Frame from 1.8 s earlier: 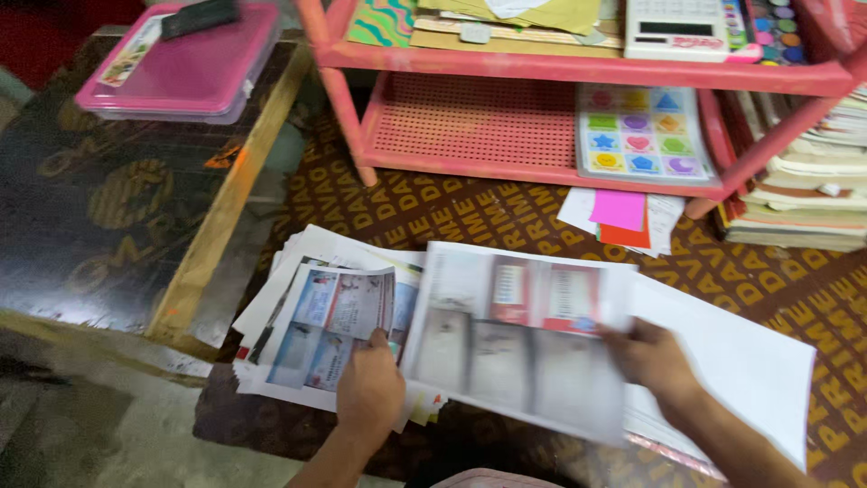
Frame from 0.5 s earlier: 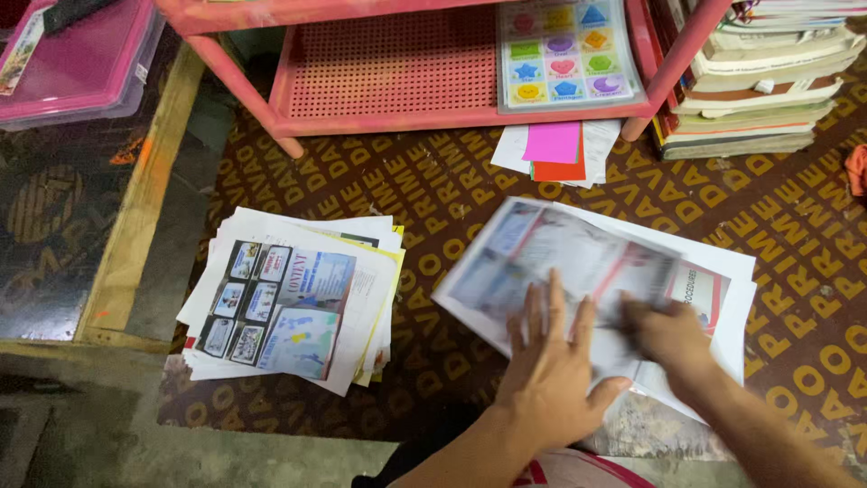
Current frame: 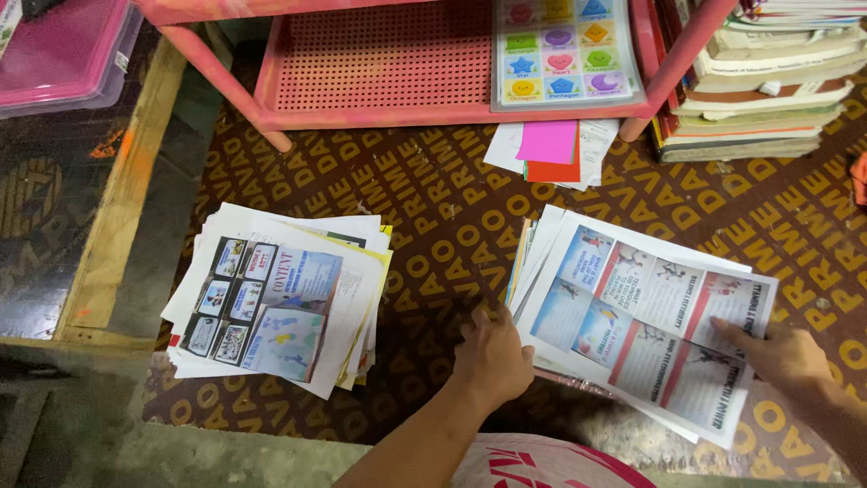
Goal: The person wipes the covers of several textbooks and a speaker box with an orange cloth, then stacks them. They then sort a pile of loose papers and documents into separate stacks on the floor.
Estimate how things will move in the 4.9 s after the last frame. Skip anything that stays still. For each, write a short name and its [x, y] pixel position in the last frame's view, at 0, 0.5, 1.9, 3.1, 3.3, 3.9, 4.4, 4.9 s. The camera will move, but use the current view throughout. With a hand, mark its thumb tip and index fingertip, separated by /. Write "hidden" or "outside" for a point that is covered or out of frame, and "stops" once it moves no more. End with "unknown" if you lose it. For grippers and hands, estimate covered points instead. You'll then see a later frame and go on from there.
blue and red brochure sheet: [648, 329] [639, 303] [735, 330] [686, 330] [657, 331] [594, 301] [606, 335] [614, 330]
stack of papers and brochures: [630, 319] [628, 318] [716, 296] [691, 310] [663, 345] [603, 336] [594, 411] [576, 349]
left hand: [529, 351]/[494, 306] [539, 319]/[498, 323] [572, 299]/[553, 225] [525, 308]/[521, 276] [533, 294]/[525, 280] [497, 280]/[495, 271] [420, 330]/[416, 315] [341, 331]/[309, 322]
right hand: [719, 328]/[748, 340] [617, 307]/[652, 242] [739, 274]/[722, 257] [650, 309]/[643, 291] [677, 295]/[671, 289] [643, 311]/[615, 305] [680, 338]/[671, 337] [726, 338]/[738, 350]

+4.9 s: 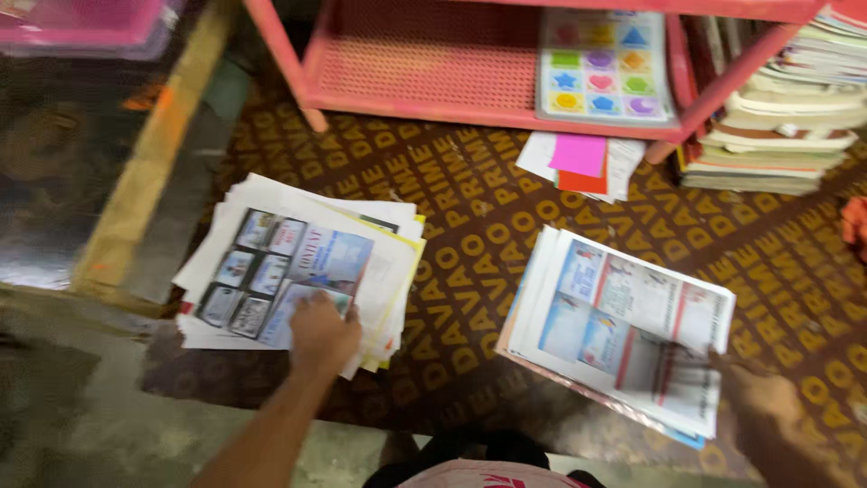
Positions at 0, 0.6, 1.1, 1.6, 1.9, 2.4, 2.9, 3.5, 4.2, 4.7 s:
blue and red brochure sheet: [631, 332] [621, 299] stops
stack of papers and brochures: [619, 336] [566, 278] stops
picture sheet titled CONTENT: [284, 281] [256, 257] [237, 262] [241, 281] [259, 278] [304, 233] [411, 232] [629, 312] [581, 308] [585, 304]
white typed document: [379, 278] [357, 252] [306, 259] [316, 260] [326, 296] [266, 276] [266, 276] [266, 276] [291, 286] [280, 278]
left hand: [356, 309]/[323, 297] [354, 313]/[314, 281] [317, 286]/[295, 294] [336, 288]/[297, 305] [334, 274]/[305, 296] [412, 254]/[413, 253] [495, 345]/[481, 319] [385, 333]/[371, 303] [385, 364]/[330, 298] [365, 361]/[343, 303]
right hand: [712, 357]/[720, 371] [602, 350]/[595, 361] [551, 284]/[537, 301] [533, 276]/[523, 301] [533, 277]/[524, 304] [470, 221]/[440, 256] [526, 276]/[514, 276] [696, 329]/[695, 336] [618, 317]/[620, 317] [493, 379]/[499, 368]

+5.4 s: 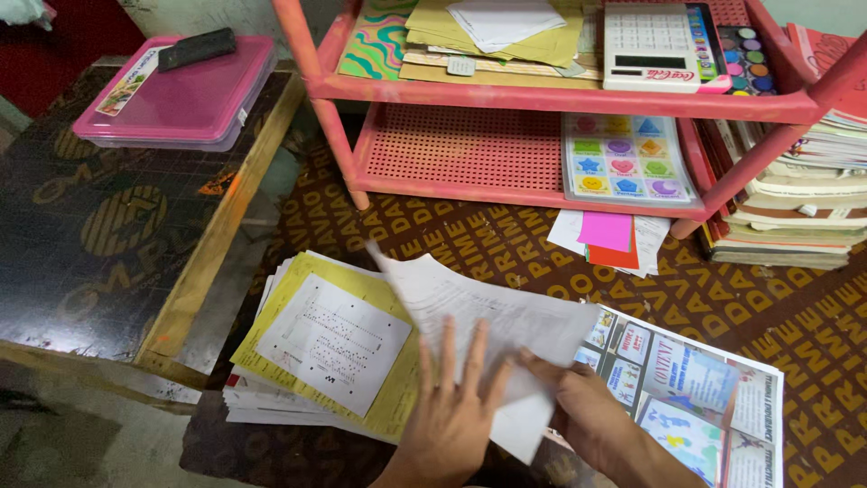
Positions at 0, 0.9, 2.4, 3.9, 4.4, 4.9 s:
white typed document: [488, 339] [630, 380] [597, 341] stops
small bubble answer sheet: [332, 343] [342, 327] [567, 348] [671, 411] outside outside
small quiz sheet marked 13: hidden hidden [339, 336] [342, 314] [359, 316] [456, 300]
left hand: [491, 405]/[501, 350] [388, 382]/[356, 341] [554, 438]/[549, 404] [367, 368]/[360, 329] [372, 343]/[365, 320] [440, 330]/[430, 305]
right hand: [531, 355]/[517, 361] [714, 416]/[769, 426] [599, 366]/[590, 370] [720, 448]/[731, 456] outside outside

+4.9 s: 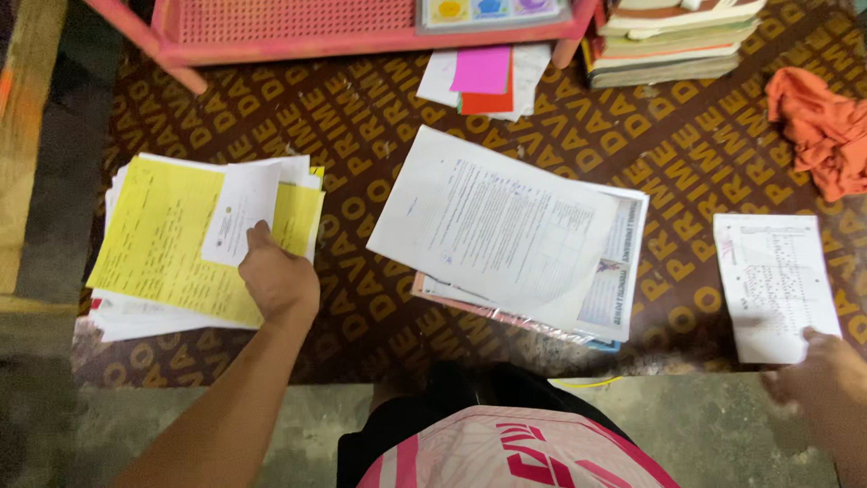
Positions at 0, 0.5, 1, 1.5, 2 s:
small bubble answer sheet: [776, 287] [809, 277] stops
small quiz sheet marked 13: [244, 213] [581, 210] [628, 240] [607, 229] [597, 237]
small quiz sheet with circled score: hidden hidden hidden [690, 260] [766, 299]
left hand: [287, 246]/[271, 220] [508, 280]/[545, 233] [560, 258]/[557, 253] [529, 256]/[531, 256] [527, 262]/[523, 261]
right hand: [807, 322]/[799, 337] [615, 246]/[584, 246] [650, 290]/[634, 290] [776, 299]/[763, 298] [813, 319]/[824, 331]

